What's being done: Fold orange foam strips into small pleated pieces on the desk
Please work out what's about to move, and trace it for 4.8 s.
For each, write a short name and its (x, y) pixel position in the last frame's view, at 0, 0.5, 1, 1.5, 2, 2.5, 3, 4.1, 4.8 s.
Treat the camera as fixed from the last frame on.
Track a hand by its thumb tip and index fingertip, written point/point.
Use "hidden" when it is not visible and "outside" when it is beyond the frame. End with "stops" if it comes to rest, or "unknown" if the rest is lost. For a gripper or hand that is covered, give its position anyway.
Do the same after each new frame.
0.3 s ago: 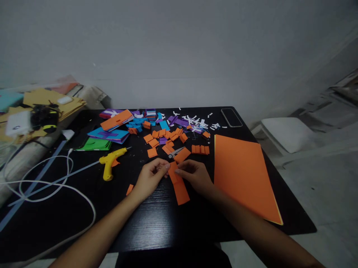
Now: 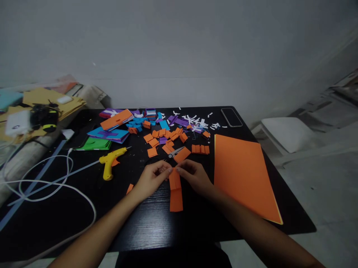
long orange foam strip: (176, 190) (174, 192) (165, 188) (177, 192) (176, 187) (178, 178) (178, 177) (174, 171) (173, 168)
left hand: (173, 168)/(172, 173) (173, 170)/(173, 173) (169, 167)/(168, 170) (170, 171)/(169, 175) (167, 167)/(166, 171) (168, 163)/(165, 172) (174, 171)/(169, 168) (174, 170)/(174, 165) (172, 169)/(174, 167)
right hand: (175, 169)/(176, 170) (175, 170)/(176, 172) (179, 166)/(181, 169) (176, 170)/(178, 173) (179, 173)/(174, 164) (177, 166)/(178, 167) (179, 164)/(181, 163) (174, 171)/(176, 167) (173, 172)/(176, 163)

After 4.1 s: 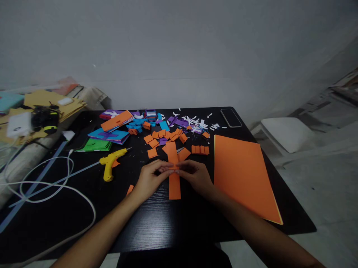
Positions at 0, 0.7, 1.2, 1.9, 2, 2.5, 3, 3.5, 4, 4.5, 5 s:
long orange foam strip: (174, 171) (173, 169) (174, 170) (173, 174) (174, 175) (175, 177) (176, 183) (173, 183) (176, 185) (176, 186) (171, 183)
left hand: (174, 170)/(174, 166) (172, 170)/(174, 168) (173, 171)/(174, 167) (172, 169)/(171, 163) (172, 170)/(172, 164) (169, 164)/(168, 165) (172, 167)/(169, 166) (172, 169)/(172, 170) (173, 170)/(171, 173) (174, 171)/(170, 171) (172, 168)/(170, 165)
right hand: (174, 171)/(176, 167) (173, 173)/(176, 164) (175, 174)/(177, 160) (175, 172)/(175, 165) (175, 172)/(176, 166) (175, 176)/(173, 172) (173, 177)/(170, 171) (175, 171)/(173, 170) (175, 170)/(176, 170) (175, 171)/(177, 169) (178, 170)/(175, 166)

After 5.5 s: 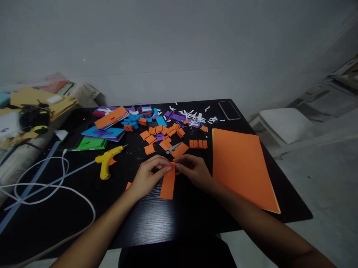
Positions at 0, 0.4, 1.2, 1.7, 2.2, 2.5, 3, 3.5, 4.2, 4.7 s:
long orange foam strip: (168, 181) (166, 181) (167, 181) (167, 182) (163, 184) (163, 186) (163, 187) (164, 185) (163, 184) (162, 183)
left hand: (171, 167)/(172, 167) (171, 165)/(170, 165) (170, 166)/(168, 164) (172, 165)/(171, 167) (171, 168)/(170, 171) stops
right hand: (174, 166)/(173, 163) (173, 167)/(172, 163) (173, 168)/(172, 164) (173, 168)/(172, 165) (173, 172)/(171, 168) (173, 174)/(172, 170) (173, 175)/(172, 171) (173, 172)/(172, 170) (173, 172)/(172, 169) (172, 180)/(172, 169)

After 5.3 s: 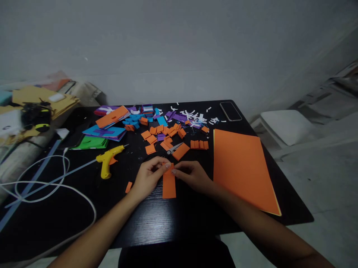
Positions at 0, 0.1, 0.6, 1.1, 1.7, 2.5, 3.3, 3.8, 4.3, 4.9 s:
right hand: (171, 172)/(171, 175) (171, 171)/(171, 175) (172, 170)/(173, 170) (174, 167)/(175, 166) stops

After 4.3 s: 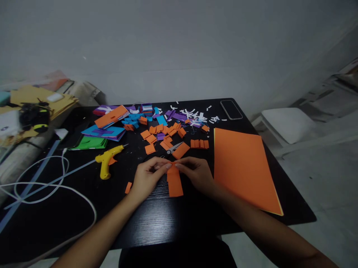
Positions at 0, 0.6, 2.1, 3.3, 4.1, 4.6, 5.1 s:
left hand: (170, 165)/(171, 164) (172, 165)/(171, 166) (172, 169)/(172, 166) (173, 168)/(168, 173) (169, 165)/(170, 163) stops

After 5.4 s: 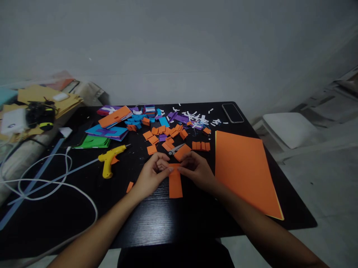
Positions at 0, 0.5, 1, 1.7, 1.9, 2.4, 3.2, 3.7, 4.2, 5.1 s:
long orange foam strip: (175, 180) (171, 178) (172, 160) (172, 157) (174, 165) (174, 172) (179, 179) (177, 177) (175, 170) (175, 173)
left hand: (175, 168)/(169, 161) (172, 166)/(171, 166) (171, 165)/(174, 165) (172, 164)/(170, 162) (174, 168)/(172, 165) (172, 166)/(170, 166) (168, 167)/(172, 168) (174, 167)/(173, 167) (170, 168)/(173, 166) (173, 169)/(173, 170)
right hand: (176, 169)/(182, 162) (177, 167)/(175, 166) (177, 167)/(176, 164) (177, 167)/(177, 165) (179, 166)/(177, 164) (179, 169)/(175, 166) (177, 166)/(178, 164) (177, 168)/(177, 165) (180, 162)/(178, 165) (178, 166)/(176, 168)

